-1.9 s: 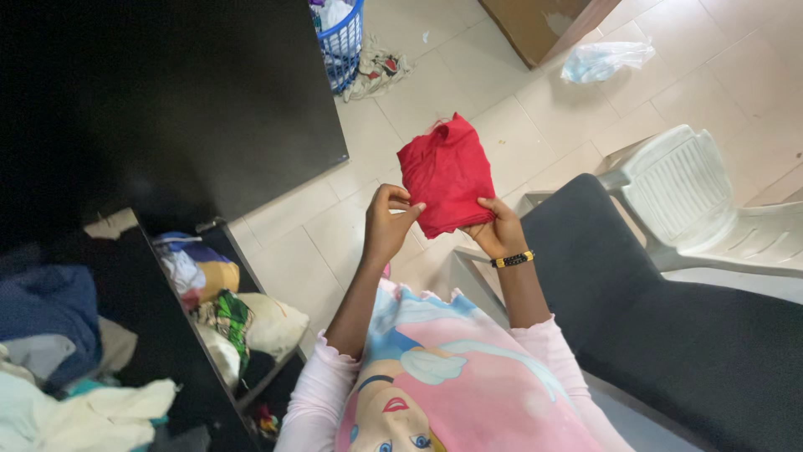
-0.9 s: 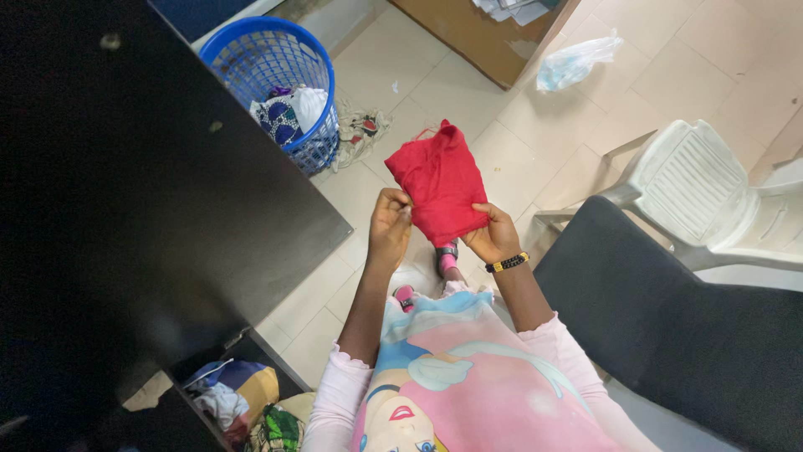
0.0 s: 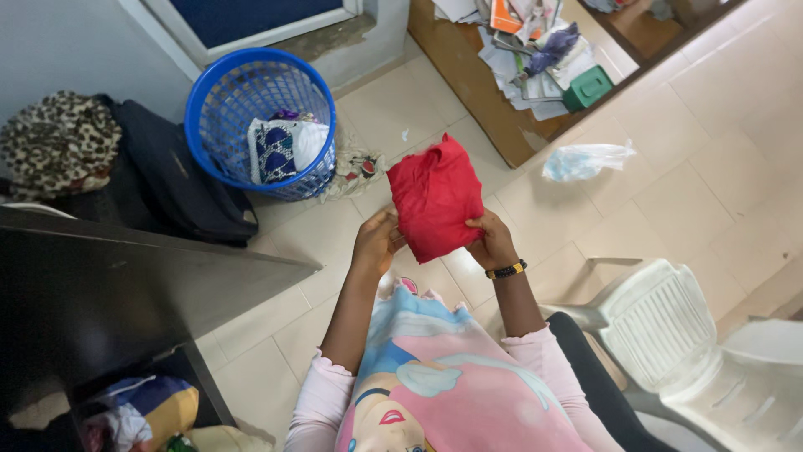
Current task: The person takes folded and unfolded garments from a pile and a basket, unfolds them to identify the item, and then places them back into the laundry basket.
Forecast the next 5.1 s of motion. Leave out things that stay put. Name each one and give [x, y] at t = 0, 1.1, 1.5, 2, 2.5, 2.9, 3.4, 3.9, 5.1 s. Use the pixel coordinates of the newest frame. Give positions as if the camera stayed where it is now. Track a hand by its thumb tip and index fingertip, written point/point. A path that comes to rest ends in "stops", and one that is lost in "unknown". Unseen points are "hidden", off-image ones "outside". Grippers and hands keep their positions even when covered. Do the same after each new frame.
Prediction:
small folded red cloth: [437, 198] [328, 176] [268, 177] [273, 195] [228, 223] [228, 229] [248, 240] stops
left hand: [393, 209]/[404, 206] [257, 260]/[231, 227] [205, 259]/[164, 238] [216, 240]/[191, 239] [166, 260]/[150, 296] [176, 260]/[146, 263] [183, 250]/[176, 248] [186, 300]/[186, 284] outside
right hand: [470, 221]/[456, 202] [330, 195]/[305, 189] [235, 184]/[229, 193] [223, 186]/[180, 172] [152, 220]/[110, 222] [172, 231]/[149, 248] [181, 221]/[167, 226] [181, 251]/[180, 261] outside

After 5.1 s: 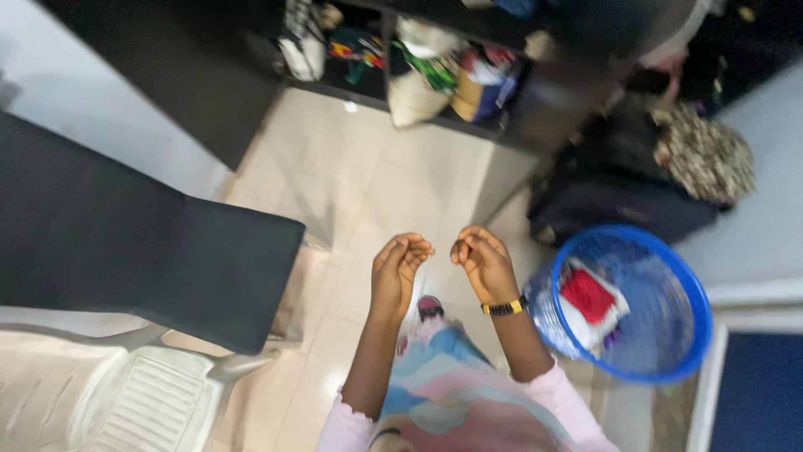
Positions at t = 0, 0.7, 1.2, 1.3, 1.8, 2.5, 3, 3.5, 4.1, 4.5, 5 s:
left hand: [403, 240]/[418, 239] [297, 112]/[313, 110] [316, 40]/[330, 41] [323, 30]/[337, 33] [358, 1]/[371, 6] outside outside outside outside outside [468, 24]/[465, 31]
right hand: [472, 237]/[463, 237] [367, 99]/[357, 100] [377, 40]/[371, 38] [386, 35]/[379, 33] [438, 7]/[433, 4] outside outside outside outside outside [525, 15]/[532, 11]

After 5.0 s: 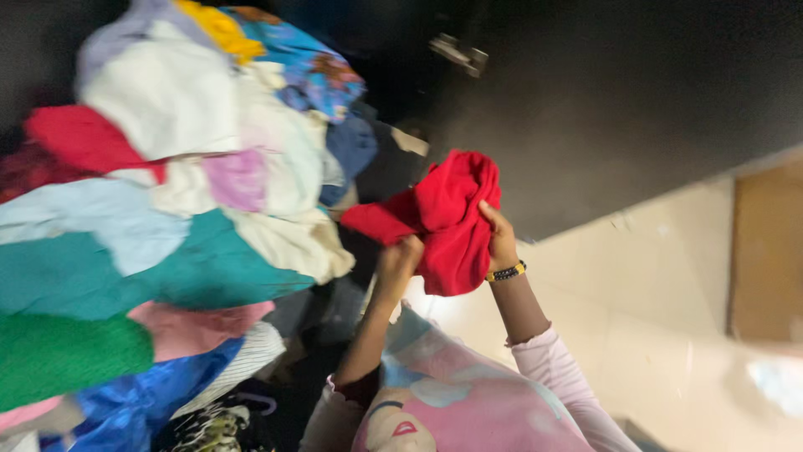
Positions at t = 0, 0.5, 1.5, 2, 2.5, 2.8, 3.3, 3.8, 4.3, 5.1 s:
red knit garment: [448, 220] [571, 278] [618, 295] [599, 286] [610, 349] [615, 335] [600, 309] [643, 315] [541, 293] [635, 306]
left hand: [429, 250]/[423, 251] [512, 261]/[521, 248] [569, 288]/[578, 218] [601, 218]/[569, 238] [589, 336]/[600, 315] [583, 267]/[582, 266] [576, 304]/[580, 290] [499, 251]/[501, 247] [584, 306]/[590, 292] [550, 297]/[554, 275]
right hand: [483, 203]/[463, 189] [569, 270]/[569, 258] [638, 291]/[634, 283] [575, 348]/[585, 344] [593, 322]/[607, 316] [662, 355]/[662, 356] [608, 317]/[617, 312] [746, 356]/[773, 359] [563, 299]/[577, 285] [672, 297]/[661, 300]

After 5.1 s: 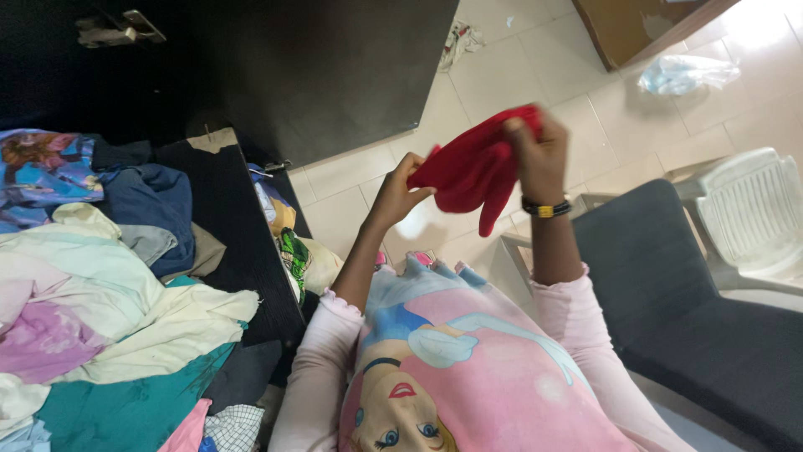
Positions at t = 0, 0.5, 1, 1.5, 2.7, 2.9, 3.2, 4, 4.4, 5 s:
red knit garment: [474, 161] [501, 174] [456, 187] [446, 177] [459, 182] [463, 176] [451, 191] [418, 182] [425, 177] [424, 186]
left hand: [436, 189]/[425, 168] [375, 188]/[373, 180] [303, 171]/[312, 163] [334, 144]/[338, 145] [451, 176]/[458, 143] [445, 179]/[445, 130] [426, 175]/[433, 119] [403, 157]/[401, 120] [401, 156]/[394, 121] [370, 167]/[358, 145]
right hand: [506, 121]/[503, 130] [615, 112]/[594, 111] [593, 145]/[578, 170] [572, 133]/[565, 152] [491, 154]/[482, 140] [506, 169]/[498, 142] [489, 189]/[487, 176] [444, 227]/[441, 208] [462, 208]/[467, 197] [483, 191]/[498, 175]

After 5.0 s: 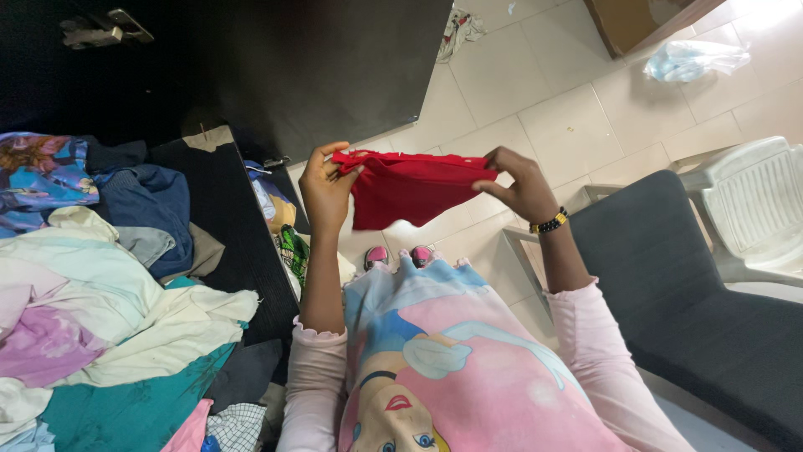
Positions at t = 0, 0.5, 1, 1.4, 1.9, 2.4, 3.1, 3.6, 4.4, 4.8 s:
red knit garment: [414, 185] [431, 183] [425, 182] [432, 177] [413, 175] [432, 170] [433, 180] [414, 180] [453, 177] [443, 172]
left hand: [360, 166]/[347, 144] [374, 184]/[379, 161] [372, 182]/[372, 174] [359, 175]/[359, 161] [362, 168]/[354, 149] [379, 179]/[357, 139] [372, 164]/[372, 155] [349, 158]/[343, 152] [398, 174]/[400, 138] [390, 164]/[391, 137]
right hand: [474, 188]/[490, 172] [496, 167]/[508, 161] [496, 164]/[508, 159] [497, 157]/[505, 156] [464, 174]/[462, 166] [491, 157]/[486, 150] [495, 185]/[497, 178] [483, 156]/[499, 121] [510, 189]/[517, 163] [508, 178]/[510, 152]

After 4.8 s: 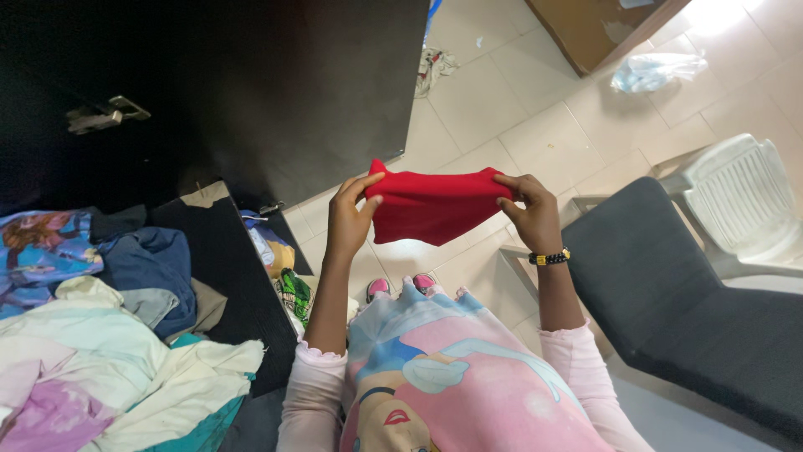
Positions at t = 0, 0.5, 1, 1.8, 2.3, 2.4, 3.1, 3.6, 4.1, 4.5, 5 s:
red knit garment: [434, 202] [434, 205] [442, 215] [439, 205] [437, 224] [439, 217] [432, 212] [432, 208] [441, 210] [454, 203] [452, 223]
left hand: [382, 200]/[381, 175] [380, 211]/[368, 204] [385, 187]/[374, 180] [399, 212]/[395, 198] [389, 215]/[388, 201] [392, 207]/[388, 199] [371, 201]/[375, 200] [373, 213]/[361, 195] [392, 222]/[394, 190] [398, 195]/[392, 184] [391, 188]/[380, 186]
right hand: [496, 200]/[495, 176] [503, 185]/[498, 184] [500, 175]/[505, 157] [479, 213]/[491, 172] [498, 209]/[499, 206] [502, 198]/[501, 193] [492, 191]/[481, 189] [487, 218]/[490, 187] [499, 204]/[495, 187] [520, 186]/[521, 180] [522, 185]/[529, 173]

